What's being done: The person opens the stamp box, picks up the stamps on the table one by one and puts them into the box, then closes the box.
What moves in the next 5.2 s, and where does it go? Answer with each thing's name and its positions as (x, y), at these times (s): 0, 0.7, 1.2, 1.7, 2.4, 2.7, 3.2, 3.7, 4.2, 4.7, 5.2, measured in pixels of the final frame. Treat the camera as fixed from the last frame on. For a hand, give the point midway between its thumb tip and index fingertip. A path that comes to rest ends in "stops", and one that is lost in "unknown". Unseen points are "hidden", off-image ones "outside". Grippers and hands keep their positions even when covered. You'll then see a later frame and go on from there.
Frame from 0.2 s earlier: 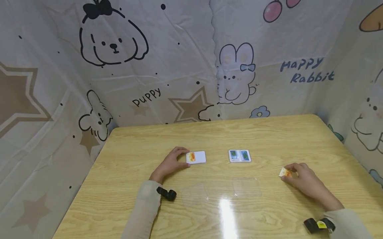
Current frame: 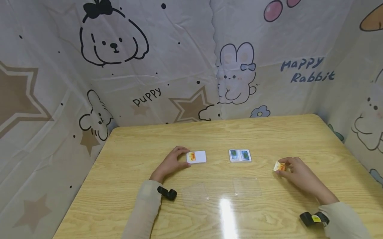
orange and yellow stamp: (280, 167) (237, 144) (213, 148) (202, 154) stops
clear plastic box lid: (196, 194) (196, 194) (196, 194) (196, 194) (196, 194) (196, 194) (196, 194) (195, 195) (200, 176) (196, 157) (196, 157)
right hand: (274, 165) (234, 144) (210, 147) (199, 154) (198, 156) (198, 156) (199, 183) (199, 191) (203, 171) (198, 157) (199, 154)

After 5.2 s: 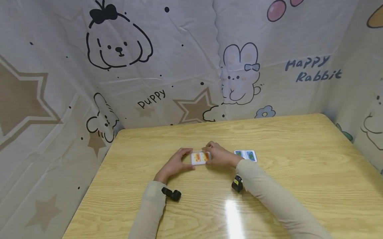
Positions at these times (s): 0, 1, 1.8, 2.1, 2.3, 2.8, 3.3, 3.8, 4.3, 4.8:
clear plastic box lid: hidden hidden (253, 188) (253, 188) (253, 188) (254, 189) (253, 189) (251, 166) (246, 156) (246, 156)
left hand: (194, 156) (194, 157) (199, 150) (217, 148) (227, 148) (236, 152) stops
right hand: (203, 155) (204, 156) (223, 155) (239, 172) (247, 180) (252, 187) (253, 185) (252, 163) (247, 152) (246, 154)

